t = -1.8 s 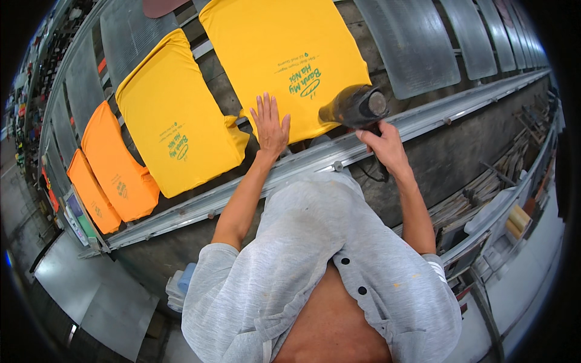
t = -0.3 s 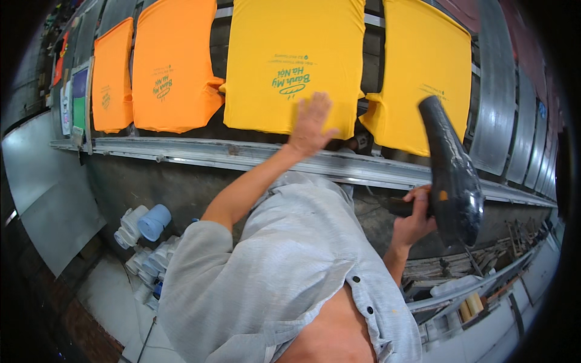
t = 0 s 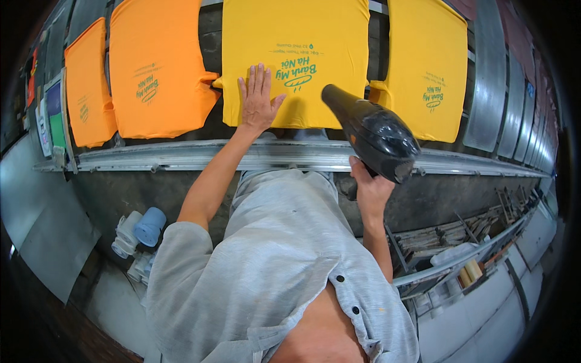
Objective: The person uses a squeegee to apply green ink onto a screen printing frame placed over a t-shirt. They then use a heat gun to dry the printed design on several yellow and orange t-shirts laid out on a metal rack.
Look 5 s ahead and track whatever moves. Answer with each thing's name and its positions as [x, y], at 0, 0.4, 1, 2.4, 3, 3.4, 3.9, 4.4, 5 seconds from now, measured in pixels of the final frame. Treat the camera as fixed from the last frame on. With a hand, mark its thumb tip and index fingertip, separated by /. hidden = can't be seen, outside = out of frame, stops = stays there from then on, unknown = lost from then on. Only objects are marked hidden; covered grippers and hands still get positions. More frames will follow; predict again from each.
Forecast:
black hair dryer (heat gun): [377, 136] [369, 115] [343, 100] [365, 100] [337, 62] [324, 88] [317, 81] [271, 138] [149, 111]
right hand: [356, 158]/[363, 150] [343, 139]/[350, 130] [322, 129]/[329, 115] [342, 124]/[348, 114] [322, 89]/[326, 85] [316, 119]/[324, 115] [309, 113]/[319, 108] [242, 149]/[252, 145] [142, 139]/[157, 127]

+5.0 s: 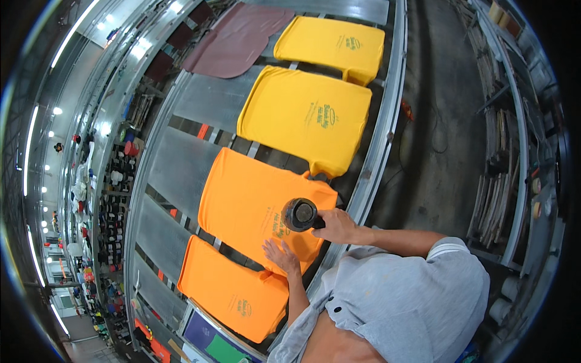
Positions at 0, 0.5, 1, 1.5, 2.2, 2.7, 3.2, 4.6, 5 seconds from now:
black hair dryer (heat gun): [300, 215] [306, 218] [318, 215] [307, 203] [281, 195] [274, 220] [291, 213] [295, 185] [289, 208]
left hand: [283, 242]/[269, 240] [281, 249]/[266, 247] [298, 250]/[279, 248] unknown
right hand: [316, 233]/[317, 221] [319, 234]/[322, 224] [327, 233]/[326, 227] [318, 222]/[320, 216] [292, 212]/[297, 207] [288, 233]/[294, 228] [306, 228]/[313, 222] [307, 207]/[311, 202] [302, 225]/[304, 218]

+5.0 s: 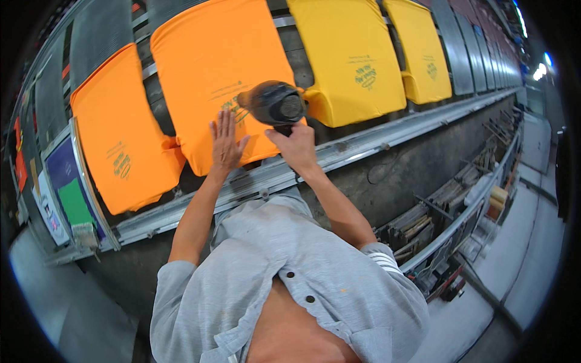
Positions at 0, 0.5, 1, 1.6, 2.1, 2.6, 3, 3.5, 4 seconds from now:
black hair dryer (heat gun): [274, 103] [264, 179] [139, 185] [141, 162] [139, 156] [123, 171] [128, 178] [145, 168] [132, 143]
left hand: [248, 136]/[232, 113] [192, 171]/[172, 151] unknown
right hand: [270, 131]/[276, 126] [236, 191]/[238, 190] [144, 209]/[148, 206] [142, 188]/[150, 184] [140, 182]/[147, 178] [128, 194]/[134, 189] [134, 200]/[138, 197] [147, 193]/[154, 189] [133, 170]/[143, 163]

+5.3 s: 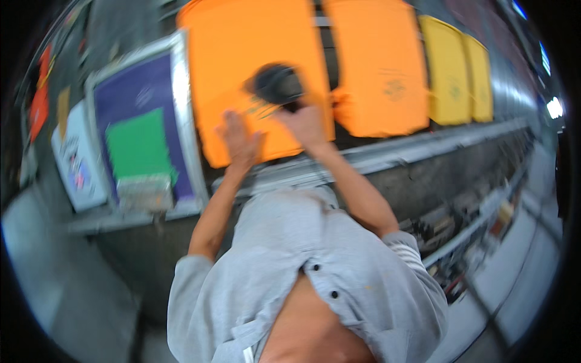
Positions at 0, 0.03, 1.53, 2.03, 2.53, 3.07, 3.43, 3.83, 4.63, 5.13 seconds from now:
black hair dryer (heat gun): [276, 84] [266, 90] [417, 198] [433, 264] [454, 253] [431, 276] [436, 265] hidden hidden hidden
left hand: [257, 133]/[234, 113] [254, 132]/[230, 113] [382, 145]/[374, 119] [441, 149]/[444, 135] [435, 162]/[433, 154] [411, 160]/[405, 153] [432, 175]/[426, 169] [456, 167]/[453, 160] [413, 131]/[404, 131] [408, 126]/[400, 125]
right hand: [273, 117]/[281, 116] [268, 121]/[277, 120] [407, 208]/[407, 206] [428, 261]/[425, 262] [449, 254]/[447, 257] [433, 261]/[428, 264] [434, 260]/[428, 264] [443, 254]/[440, 260] [464, 126]/[457, 130] [464, 129]/[459, 137]

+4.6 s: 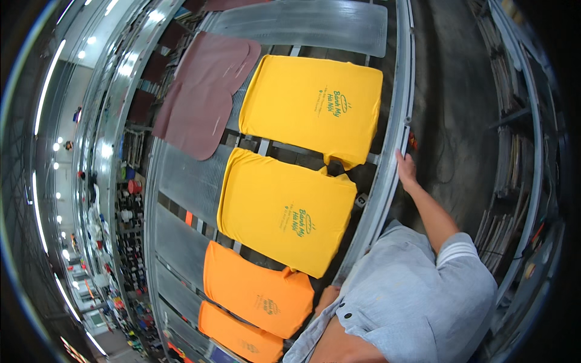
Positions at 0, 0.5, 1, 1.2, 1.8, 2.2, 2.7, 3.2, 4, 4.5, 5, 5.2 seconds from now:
left hand: [345, 288]/[341, 292] [340, 284]/[337, 288] [343, 288]/[339, 292] [346, 288]/[342, 291] [343, 268]/[340, 274] [339, 269]/[338, 274] [348, 264]/[336, 269] [356, 255]/[333, 269] [364, 247]/[338, 262] stops
right hand: [396, 151]/[402, 155] [400, 156]/[411, 164] [398, 156]/[408, 164] [395, 154]/[405, 163] [388, 145]/[398, 152] [384, 145]/[397, 151] [381, 148]/[394, 151] [378, 150]/[392, 151] [377, 143]/[394, 143] stops

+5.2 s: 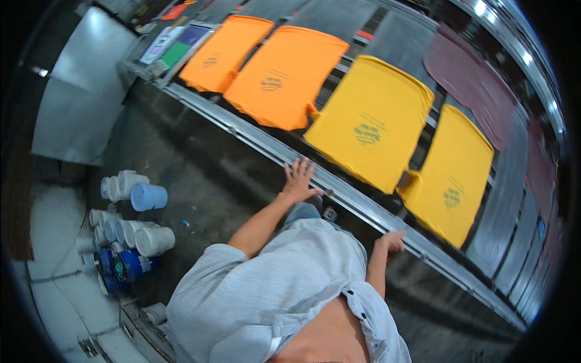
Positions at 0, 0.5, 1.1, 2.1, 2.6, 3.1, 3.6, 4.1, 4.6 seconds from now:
metal squeegee: [157, 68] [157, 68] [157, 68] [157, 68] [157, 68] [160, 71] [155, 47] [153, 45] [220, 63]
purple screen printing frame: [180, 49] [180, 49] [180, 49] [180, 49] [180, 49] [180, 53] [175, 53] [181, 50] [233, 99]
left hand: [321, 193]/[312, 164] [321, 193]/[311, 163] [255, 181]/[255, 181] [171, 158]/[173, 159] [150, 90]/[150, 83] [155, 81]/[162, 74] [153, 54]/[154, 54] [143, 42]/[154, 39] [208, 52]/[225, 52]
right hand: [405, 230]/[397, 246] [406, 232]/[399, 247] [416, 194]/[418, 214] [194, 79]/[197, 81] [192, 76]/[198, 78] [189, 73]/[199, 82] [182, 69]/[189, 74] [185, 90]/[196, 97] [244, 158]/[270, 177]

